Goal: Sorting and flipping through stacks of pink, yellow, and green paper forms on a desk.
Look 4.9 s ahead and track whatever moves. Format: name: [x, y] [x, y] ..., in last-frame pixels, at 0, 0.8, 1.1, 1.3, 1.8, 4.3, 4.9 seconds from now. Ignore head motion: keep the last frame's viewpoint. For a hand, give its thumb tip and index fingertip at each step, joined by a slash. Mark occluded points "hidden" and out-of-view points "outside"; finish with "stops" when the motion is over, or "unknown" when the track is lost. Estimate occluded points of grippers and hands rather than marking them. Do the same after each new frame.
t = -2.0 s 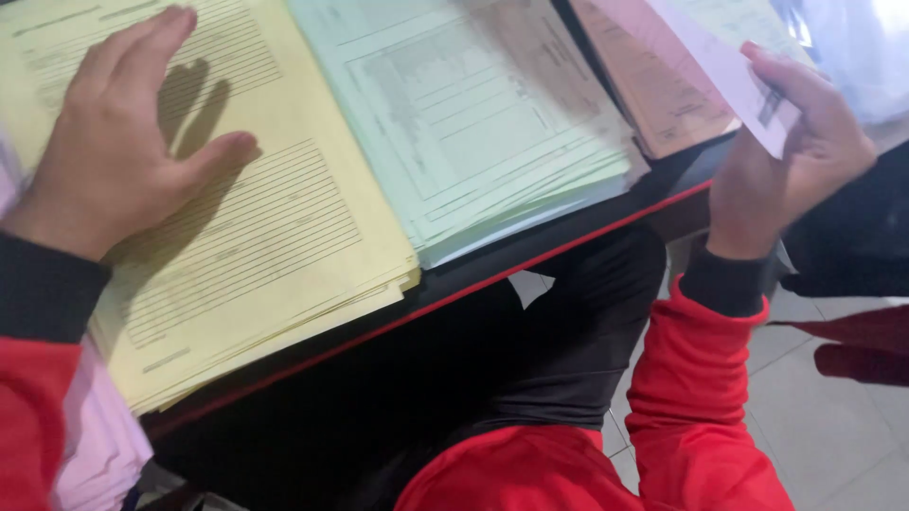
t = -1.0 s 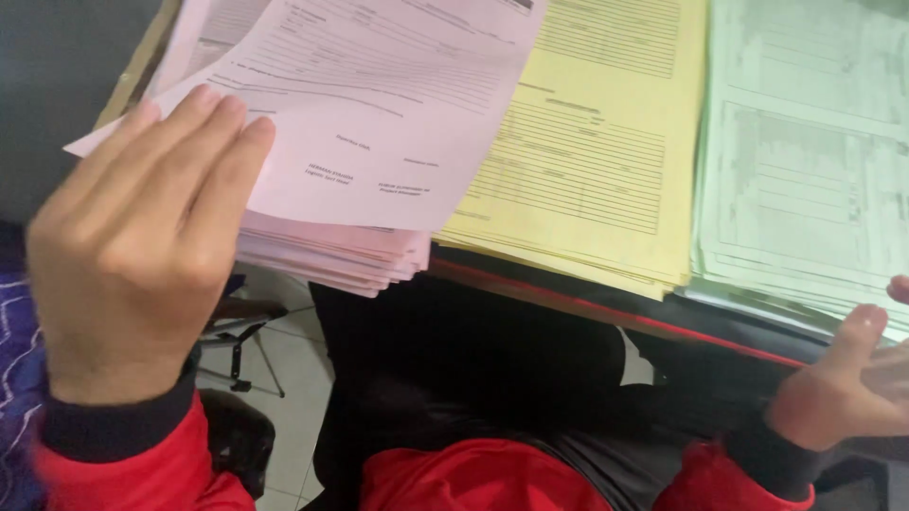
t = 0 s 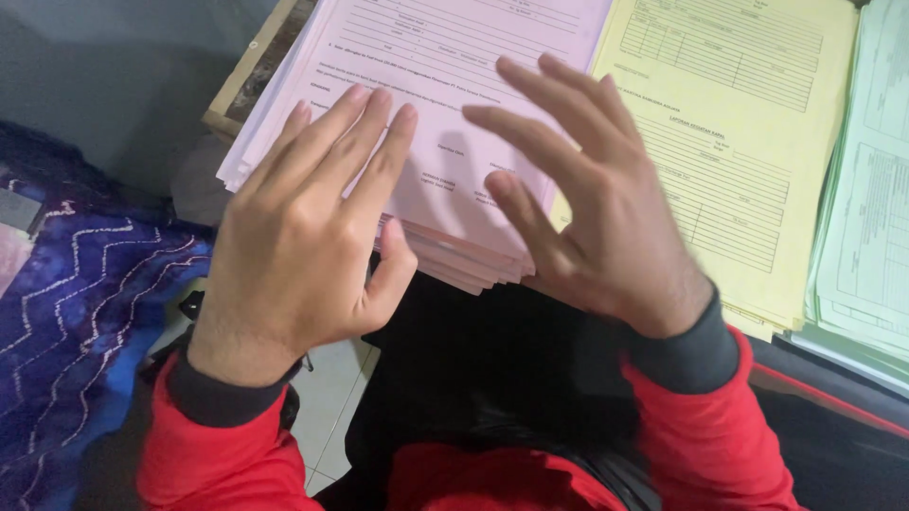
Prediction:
pink form with signature lines: [447, 64] [453, 90] [437, 86] [432, 79] [433, 92] stops
left hand: [389, 217]/[410, 107] [456, 158]/[410, 46] [434, 172]/[395, 57] [395, 203]/[366, 99] [389, 216]/[359, 118] outside unknown

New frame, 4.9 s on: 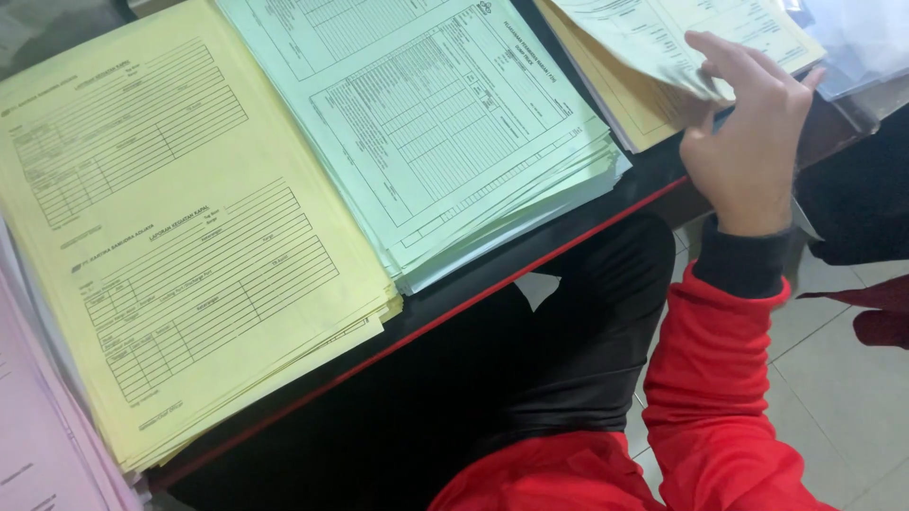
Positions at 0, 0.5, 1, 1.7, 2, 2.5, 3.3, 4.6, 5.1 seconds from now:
yellow four-panel form: [682, 28] [664, 38] [563, 75] [122, 224] [140, 237] [168, 282] [109, 256] [132, 244] [134, 251]
right hand: [712, 105]/[687, 36] [716, 119]/[685, 106] [655, 107]/[641, 87] [351, 218]/[259, 78] [172, 373]/[68, 333] [241, 303]/[246, 295] [305, 268]/[237, 287] [240, 420]/[199, 360] [246, 452]/[215, 375]

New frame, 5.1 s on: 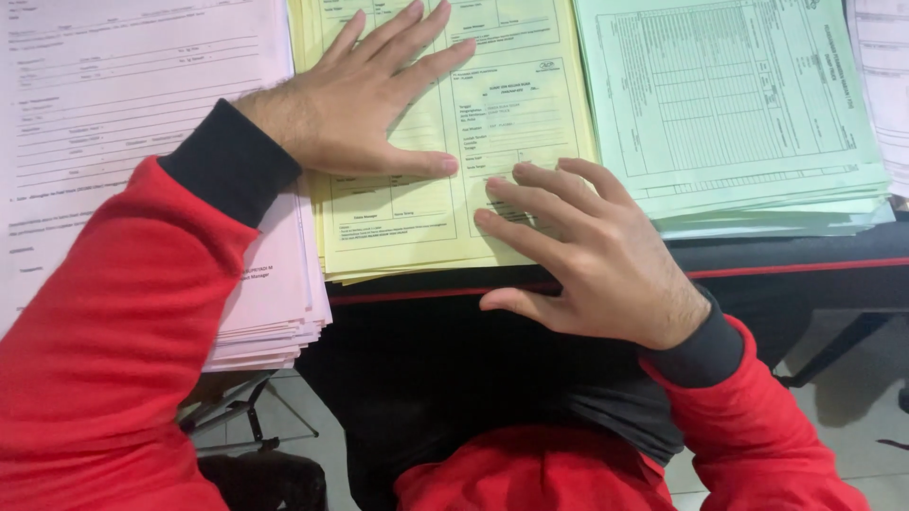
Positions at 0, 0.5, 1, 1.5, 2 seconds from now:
pink form with boxed sections: [883, 71] [883, 71] [883, 71] outside outside
left hand: [455, 173]/[474, 41] [454, 174]/[489, 54] [453, 152]/[498, 41] [446, 153]/[490, 45] [443, 129]/[475, 12]

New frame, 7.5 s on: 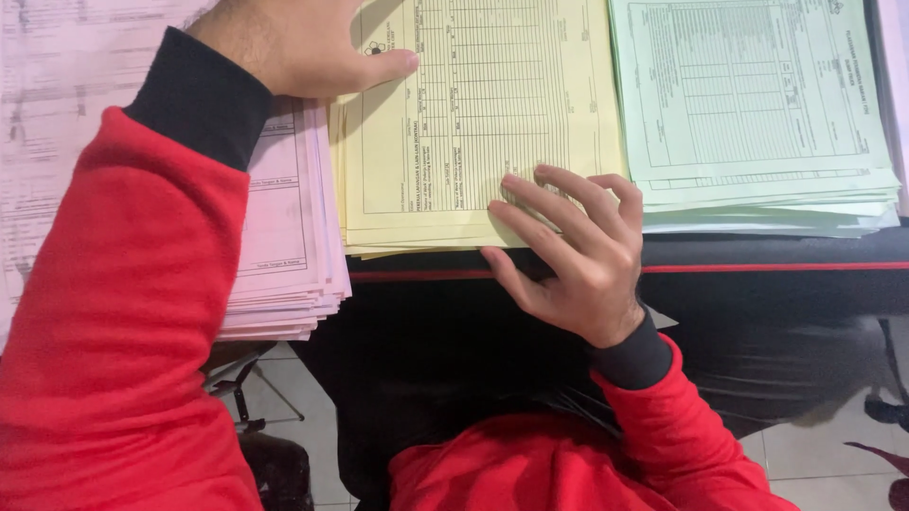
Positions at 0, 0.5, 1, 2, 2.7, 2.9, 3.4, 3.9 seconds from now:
yellow form with flower logo: [476, 78] [478, 55] [479, 27] [492, 36] stops
right hand: [484, 237]/[495, 211] [489, 227]/[497, 205] [493, 231]/[501, 206] outside outside outside outside outside

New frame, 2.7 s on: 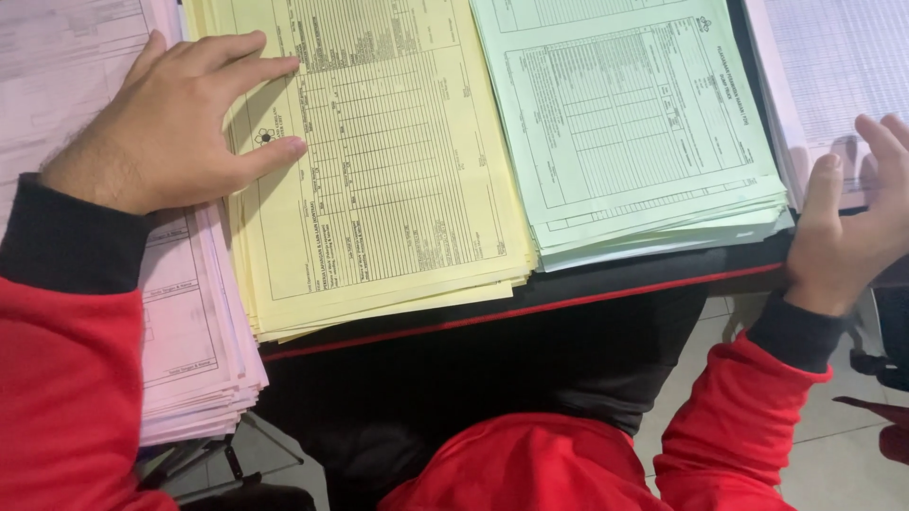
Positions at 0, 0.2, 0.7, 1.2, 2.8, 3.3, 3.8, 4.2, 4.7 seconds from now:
pink form with dense grid: [845, 71] [845, 71] [845, 71] [845, 71] hidden [773, 84] [445, 182] [408, 138] [342, 164]
left hand: [301, 150]/[294, 61] [300, 150]/[293, 61] [305, 149]/[298, 60] [306, 148]/[300, 55] [300, 150]/[294, 61] [301, 135]/[282, 28] [249, 99]/[239, 82] [219, 92]/[158, 60] unknown

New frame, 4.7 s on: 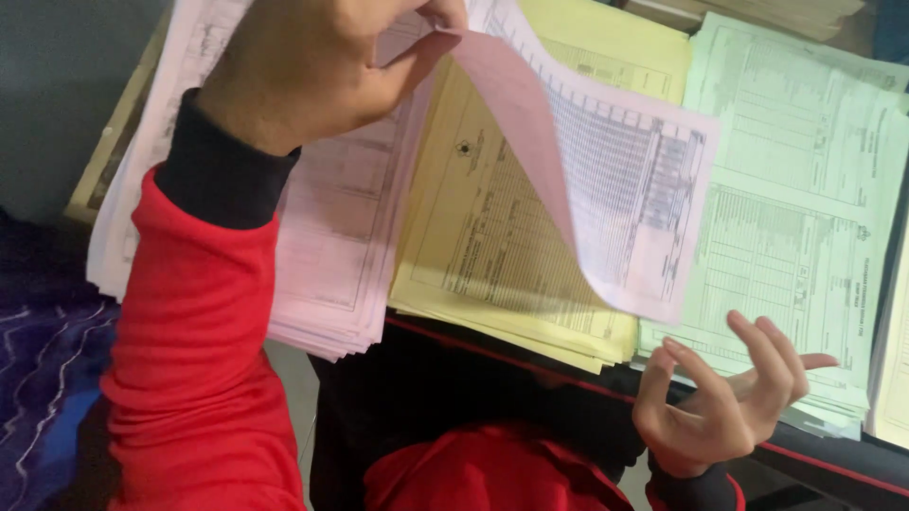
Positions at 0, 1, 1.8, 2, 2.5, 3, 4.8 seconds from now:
pink form with dense grid: [490, 185] [335, 177] [300, 144] [299, 137] [280, 95] stops
yellow table form with dark bar: [895, 355] [895, 355] [895, 355] [895, 355] [895, 355] [895, 355] [648, 182]
right hand: [675, 343]/[661, 355] [376, 272]/[348, 285] [334, 336]/[298, 295] [350, 333]/[320, 294] [795, 352]/[844, 370] [897, 403]/outside unknown

